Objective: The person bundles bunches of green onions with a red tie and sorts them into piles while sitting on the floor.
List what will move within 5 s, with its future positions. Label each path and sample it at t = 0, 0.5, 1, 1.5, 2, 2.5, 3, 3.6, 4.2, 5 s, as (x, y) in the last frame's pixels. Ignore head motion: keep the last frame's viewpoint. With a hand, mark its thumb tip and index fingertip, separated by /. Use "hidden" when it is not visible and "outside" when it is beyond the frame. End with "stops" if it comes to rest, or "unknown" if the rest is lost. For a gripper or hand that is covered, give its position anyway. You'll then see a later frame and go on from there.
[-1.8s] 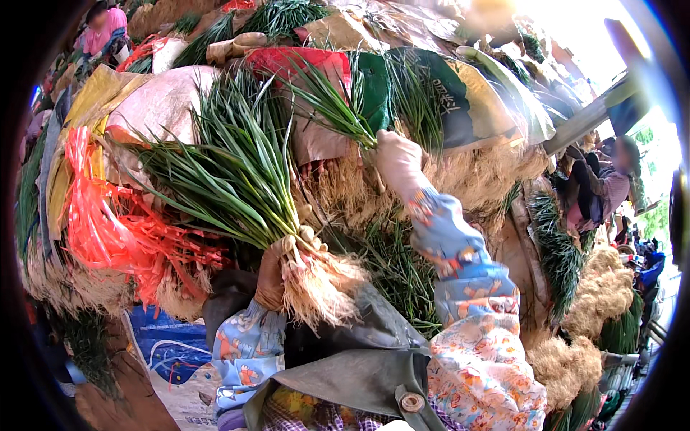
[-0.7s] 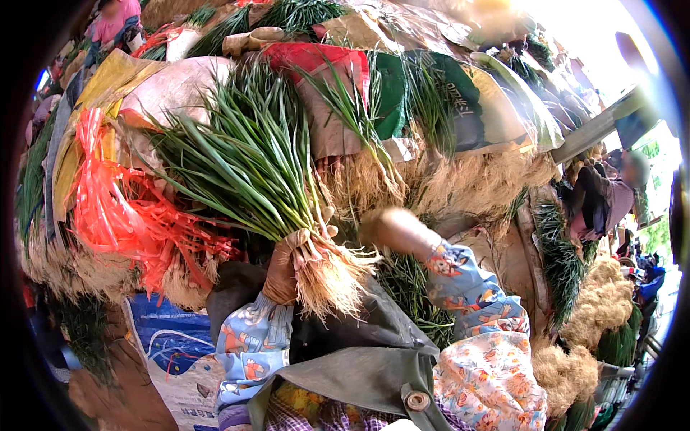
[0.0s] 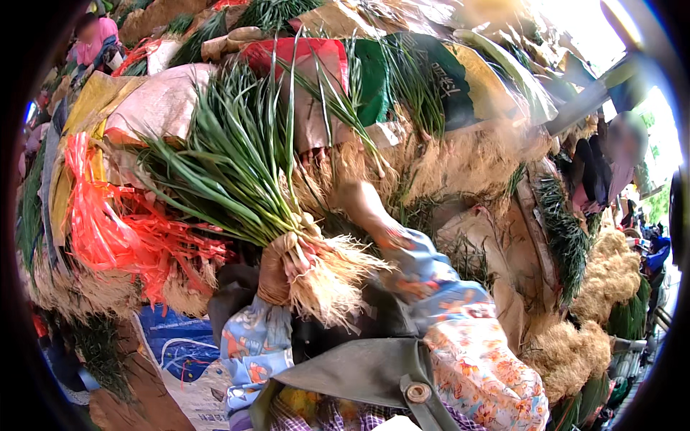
large bunch of green onions: (259, 203) (262, 200) (260, 206) (262, 202) (262, 201) (257, 206) (259, 206) (265, 202) (268, 214) (214, 222)
small handful of green onions: (354, 124) (336, 143) (338, 145) (332, 151) hidden hidden hidden hidden hidden hidden
single green onion: hidden hidden hidden hidden (345, 109) (345, 109) (341, 132) (329, 160) (326, 184) hidden
left hand: (288, 234)/(304, 227) (307, 231)/(319, 227) (292, 232)/(306, 219) (307, 232)/(319, 224) (292, 231)/(314, 215) (302, 238)/(313, 215) (301, 236)/(315, 223) (310, 237)/(319, 238) (278, 250)/(302, 237) (253, 237)/(272, 203)
right hand: (338, 202)/(342, 204) (341, 168)/(344, 167) (361, 208)/(362, 210) (337, 177)/(339, 178) (364, 226)/(365, 228) (353, 142)/(355, 140) (341, 160)/(347, 162) (320, 181)/(321, 182) (377, 192)/(372, 196) (382, 165)/(377, 159)

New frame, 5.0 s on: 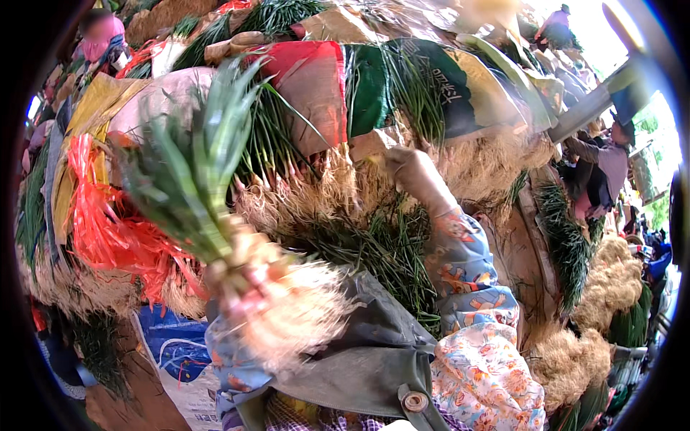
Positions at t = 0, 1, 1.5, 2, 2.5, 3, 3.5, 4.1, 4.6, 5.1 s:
large bunch of green onions: (216, 226) (266, 211) (263, 218) (252, 215) (243, 211) (213, 221) (274, 223) (277, 225) (276, 226) (283, 216)
single green onion: hidden (323, 169) (314, 177) (302, 163) (284, 157) (244, 152) hidden hidden hidden hidden
single green onion: hidden hidden hidden hidden hidden (349, 113) (356, 165) (320, 185) hidden hidden
left hand: (253, 243)/(273, 210) (309, 242)/(317, 246) (279, 251)/(305, 237) (265, 254)/(290, 234) (256, 256)/(278, 213) (233, 264)/(257, 220) (308, 256)/(324, 234) (286, 264)/(312, 248) (289, 257)/(312, 247) (280, 259)/(305, 247)
right hand: (384, 173)/(380, 167) (317, 206)/(318, 204) (344, 240)/(342, 245) (355, 246)/(358, 248) (347, 142)/(347, 142) (331, 137)/(344, 140) (356, 182)/(354, 182) (368, 255)/(365, 254) (314, 209)/(313, 212) (315, 233)/(307, 231)

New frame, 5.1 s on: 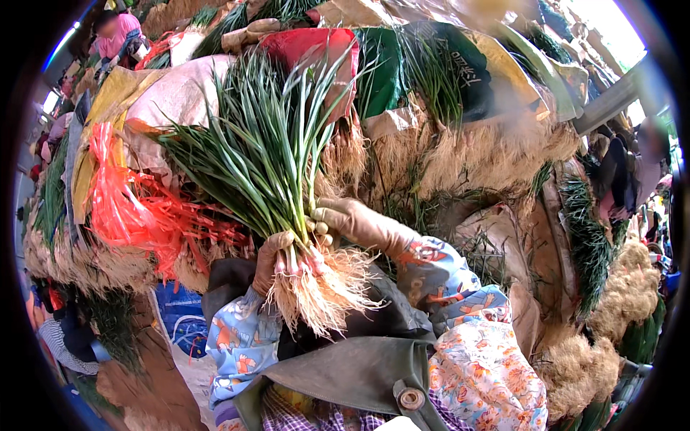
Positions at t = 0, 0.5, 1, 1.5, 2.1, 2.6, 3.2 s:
large bunch of green onions: (278, 196) (224, 194) (266, 200) (269, 205) (265, 204) (157, 159) (276, 185)
single green onion: hidden (347, 97) (341, 159) (316, 166) (314, 167) hidden hidden
single green onion: hidden hidden hidden hidden hidden (355, 82) (341, 146)
left hand: (273, 240)/(301, 228) (248, 231)/(285, 214) (302, 227)/(320, 220) (278, 237)/(307, 217) (276, 236)/(305, 218) (191, 178)/(226, 136) (314, 218)/(330, 214)
right hand: (312, 214)/(307, 213) (350, 131)/(361, 131) (340, 190)/(340, 199) (366, 233)/(365, 236) (366, 233)/(368, 231) (345, 114)/(350, 115) (332, 169)/(330, 174)

